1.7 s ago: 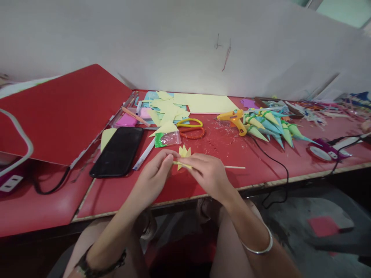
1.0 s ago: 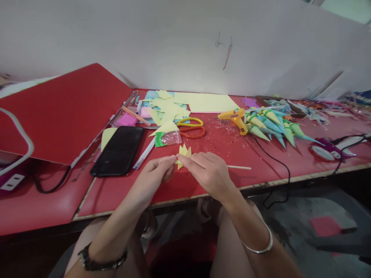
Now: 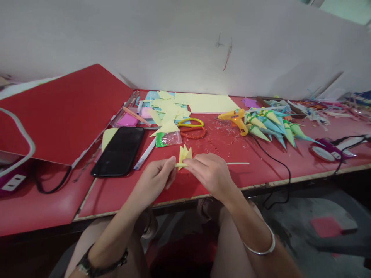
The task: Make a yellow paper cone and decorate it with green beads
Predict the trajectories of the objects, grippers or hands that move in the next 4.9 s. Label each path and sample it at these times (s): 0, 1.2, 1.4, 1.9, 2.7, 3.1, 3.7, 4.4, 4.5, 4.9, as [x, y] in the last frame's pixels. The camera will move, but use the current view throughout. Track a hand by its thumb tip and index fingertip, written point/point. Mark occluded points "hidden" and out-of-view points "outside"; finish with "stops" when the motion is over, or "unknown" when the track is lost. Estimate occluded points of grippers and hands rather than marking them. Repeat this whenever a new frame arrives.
thin wooden stick: [213, 164] [218, 163] [217, 163] [215, 163] [211, 159] [222, 153] [205, 156] [223, 145] [218, 148] [201, 158]
left hand: [176, 159]/[171, 180] [180, 157]/[168, 178] [180, 158]/[169, 179] [177, 156]/[171, 178] [178, 158]/[175, 176] [173, 158]/[171, 165] [180, 164]/[177, 165] [180, 163]/[181, 161] [180, 163]/[181, 163] [181, 159]/[182, 155]
right hand: [186, 166]/[184, 165] [188, 164]/[189, 166] [187, 165]/[191, 167] [185, 164]/[192, 167] [191, 163]/[191, 157] [210, 150]/[207, 153] [201, 155]/[193, 154] [216, 145]/[208, 139] [207, 149]/[202, 144] [197, 159]/[189, 159]

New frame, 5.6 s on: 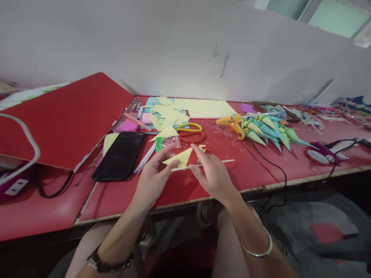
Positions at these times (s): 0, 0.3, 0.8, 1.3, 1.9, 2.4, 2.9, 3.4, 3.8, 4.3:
thin wooden stick: [202, 165] [203, 163] [203, 164] [200, 168] [201, 169] [201, 169] [203, 168] [201, 173] [199, 174] [198, 175]
stack of yellow paper petals: [181, 158] [187, 159] [186, 158] [187, 160] [187, 159] [188, 160] [189, 162] [188, 166] [187, 170] [189, 171]
left hand: [179, 160]/[178, 148] [178, 157]/[186, 162] [185, 163]/[189, 173] [185, 163]/[190, 167] [187, 164]/[190, 175] [185, 164]/[188, 177] [179, 164]/[177, 182] [186, 175]/[180, 182] [187, 177]/[178, 191] [179, 168]/[175, 192]
right hand: [190, 165]/[191, 145] [191, 160]/[193, 165] [189, 161]/[193, 175] [186, 167]/[183, 165] [190, 164]/[189, 173] [190, 165]/[189, 173] [192, 165]/[197, 178] [190, 169]/[187, 178] [186, 175]/[181, 180] [184, 176]/[177, 178]

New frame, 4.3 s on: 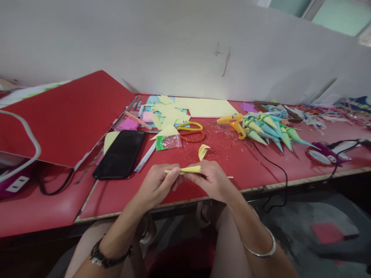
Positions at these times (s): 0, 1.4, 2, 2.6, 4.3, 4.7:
thin wooden stick: [199, 174] [213, 168] [209, 172] [207, 170] [213, 164] [209, 162]
stack of yellow paper petals: [190, 170] [186, 171] [189, 172] [185, 171] [190, 162] [188, 161]
left hand: [179, 167]/[176, 191] [179, 163]/[171, 184] [183, 168]/[173, 186] [185, 171]/[178, 180] unknown
right hand: [184, 174]/[178, 177] [187, 169]/[183, 166] [187, 175]/[185, 177] [187, 171]/[183, 173] [191, 163]/[190, 165] unknown

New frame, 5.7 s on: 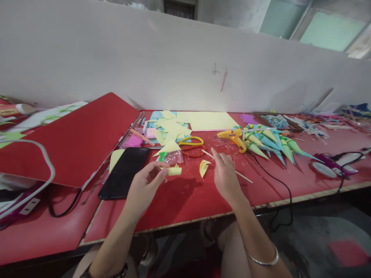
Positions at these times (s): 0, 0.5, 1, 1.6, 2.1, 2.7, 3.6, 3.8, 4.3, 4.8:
thin wooden stick: [227, 166] [225, 158] [230, 167] stops
stack of yellow paper petals: [174, 171] [177, 171] [179, 168] [188, 181] [184, 176] [186, 177] [187, 182] [185, 178] stops
left hand: [167, 169]/[168, 169] [171, 171]/[171, 167] [170, 174]/[174, 173] [174, 182]/[181, 188] [182, 180]/[184, 181] [180, 180]/[182, 182] [187, 185]/[182, 185] [182, 181]/[181, 184] [173, 178]/[177, 180] [168, 178]/[174, 178]
right hand: [218, 163]/[209, 150] [217, 160]/[211, 153] [210, 163]/[204, 158] [195, 176]/[191, 176] [192, 185]/[188, 184] [192, 186]/[188, 174] [193, 181]/[191, 183] stops

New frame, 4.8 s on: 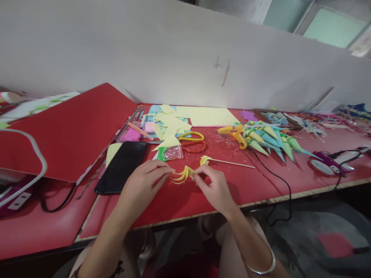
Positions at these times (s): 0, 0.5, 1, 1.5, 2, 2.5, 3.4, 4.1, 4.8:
stack of yellow paper petals: [184, 175] [190, 177] [186, 179] [187, 184] [190, 178] [191, 175] [190, 177] [187, 176] [179, 175]
yellow hot glue gun: [234, 132] [234, 132] [234, 132] [234, 132] [234, 132] [234, 132] [234, 132] [234, 132] [230, 121]
left hand: [168, 173]/[174, 174] [170, 174]/[174, 173] [177, 179]/[180, 183] [176, 179]/[180, 183] [180, 182]/[184, 182] [185, 184]/[188, 181] [182, 181]/[185, 181] [183, 179]/[183, 181] [170, 178]/[172, 183]
right hand: [196, 175]/[193, 180] [199, 173]/[196, 177] [194, 177]/[195, 184] [191, 189]/[184, 177] [191, 182]/[190, 177] [192, 180]/[191, 177] [192, 178]/[191, 177] [220, 158]/[219, 156] [231, 130]/[230, 128]

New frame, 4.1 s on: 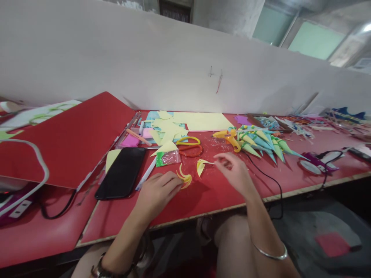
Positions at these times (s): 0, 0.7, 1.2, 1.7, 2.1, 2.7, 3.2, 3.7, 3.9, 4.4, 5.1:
stack of yellow paper petals: [185, 179] [177, 179] [175, 182] [175, 182] [176, 182] [176, 182] [176, 182] stops
small curled yellow paper piece: [201, 166] [201, 166] [201, 166] [201, 166] [201, 166] hidden hidden hidden hidden hidden [201, 149]
yellow hot glue gun: [228, 137] [225, 126] [196, 159] [195, 163] [195, 163] [195, 164] [195, 162] [196, 159] [197, 158] [197, 156] [209, 138]
left hand: [181, 182]/[181, 185] [168, 182]/[170, 186] [167, 183]/[167, 189] stops
right hand: [216, 161]/[215, 159] [226, 134]/[225, 132] [198, 172]/[201, 161] [201, 171]/[203, 166] [202, 169]/[203, 165] [202, 170]/[204, 167] [203, 168]/[203, 165] [203, 166]/[204, 162] [202, 164]/[202, 160] [204, 162]/[202, 156] [208, 146]/[211, 145]

